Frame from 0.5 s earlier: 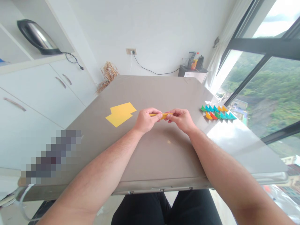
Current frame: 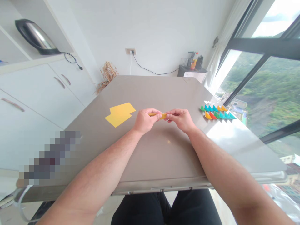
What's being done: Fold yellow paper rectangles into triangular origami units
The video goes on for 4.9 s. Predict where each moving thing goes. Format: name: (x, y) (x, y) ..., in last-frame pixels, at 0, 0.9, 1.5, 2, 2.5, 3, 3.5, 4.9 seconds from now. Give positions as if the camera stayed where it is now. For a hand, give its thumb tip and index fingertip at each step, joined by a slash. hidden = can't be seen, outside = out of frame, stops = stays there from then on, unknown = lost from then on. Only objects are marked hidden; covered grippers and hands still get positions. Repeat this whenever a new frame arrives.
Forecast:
folded yellow origami paper: (162, 116) (161, 117) (162, 116) (162, 117) (163, 118) (162, 120) (163, 121) (166, 122)
left hand: (164, 115)/(161, 115) (165, 117)/(163, 116) (165, 116)/(161, 115) (164, 115)/(162, 115) (163, 113)/(159, 115) (161, 114)/(161, 116) (163, 117)/(162, 119) (166, 119)/(164, 121)
right hand: (165, 115)/(165, 115) (164, 116)/(164, 119) (164, 115)/(165, 118) (164, 116)/(164, 119) (164, 116)/(165, 119) (165, 118)/(167, 119) (164, 118)/(165, 120) (170, 118)/(172, 120)

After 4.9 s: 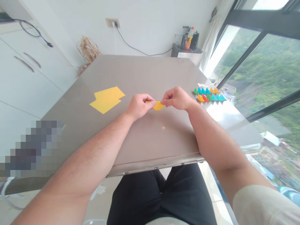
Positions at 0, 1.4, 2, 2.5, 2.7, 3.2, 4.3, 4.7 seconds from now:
folded yellow origami paper: (158, 106) (151, 97) (146, 93) (149, 93) (150, 95) (155, 98) (153, 99) (154, 101)
left hand: (157, 103)/(155, 104) (145, 91)/(144, 93) (148, 94)/(148, 92) (155, 97)/(152, 89) (156, 99)/(154, 89) (157, 101)/(158, 93) (151, 98)/(154, 92) (153, 100)/(158, 95)
right hand: (162, 102)/(164, 104) (160, 98)/(160, 101) (157, 99)/(154, 101) (154, 102)/(153, 104) (152, 102)/(153, 103) (156, 101)/(155, 99) (158, 99)/(154, 96) (157, 96)/(155, 93)

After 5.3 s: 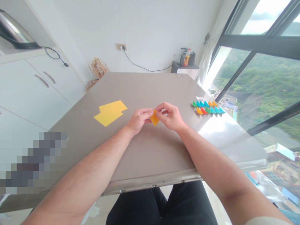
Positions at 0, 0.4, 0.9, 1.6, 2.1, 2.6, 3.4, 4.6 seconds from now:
folded yellow origami paper: (155, 117) (156, 120) (156, 120) (152, 112) (151, 112) (155, 113) stops
left hand: (155, 111)/(159, 113) (156, 112)/(158, 114) (156, 112)/(156, 114) (151, 107)/(150, 110) (152, 108)/(151, 112) (158, 111)/(158, 112) (155, 111)/(153, 113) (153, 109)/(152, 111)

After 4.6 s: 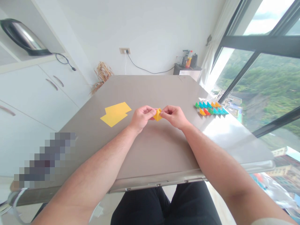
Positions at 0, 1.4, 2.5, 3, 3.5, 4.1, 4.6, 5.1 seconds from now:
folded yellow origami paper: (157, 114) (157, 118) (157, 119) (157, 117) (156, 115) (157, 115) (160, 123) (160, 124)
left hand: (157, 110)/(156, 112) (158, 113)/(155, 112) (156, 114)/(156, 115) (154, 113)/(155, 114) (153, 111)/(153, 112) (153, 111)/(153, 112) (155, 121)/(155, 122) (156, 123)/(155, 125)
right hand: (161, 114)/(163, 116) (159, 114)/(160, 117) (158, 116)/(159, 118) (157, 116)/(158, 114) (159, 112)/(160, 115) (159, 114)/(165, 118) (162, 120)/(169, 122) (162, 121)/(166, 123)

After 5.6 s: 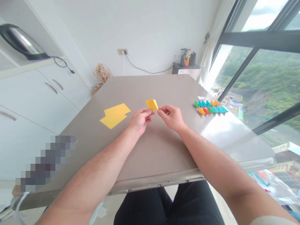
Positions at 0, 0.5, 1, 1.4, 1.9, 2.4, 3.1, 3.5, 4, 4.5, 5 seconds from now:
folded yellow origami paper: (152, 105) (154, 105) (155, 106) (156, 107) (155, 107) (155, 107) (159, 109) (156, 115) (156, 114) (154, 113) (154, 114)
left hand: (153, 111)/(151, 113) (154, 111)/(152, 113) (154, 111)/(152, 113) (156, 112)/(153, 114) (154, 111)/(151, 114) (154, 111)/(152, 114) (159, 114)/(157, 115) (156, 111)/(155, 111) stops
right hand: (159, 112)/(158, 113) (158, 113)/(157, 114) (158, 110)/(161, 115) (156, 111)/(158, 113) (160, 108)/(161, 112) (158, 110)/(159, 112) (160, 112)/(163, 116) (156, 115)/(160, 120) (154, 115)/(160, 120) (158, 112)/(158, 113) (158, 113)/(157, 116)

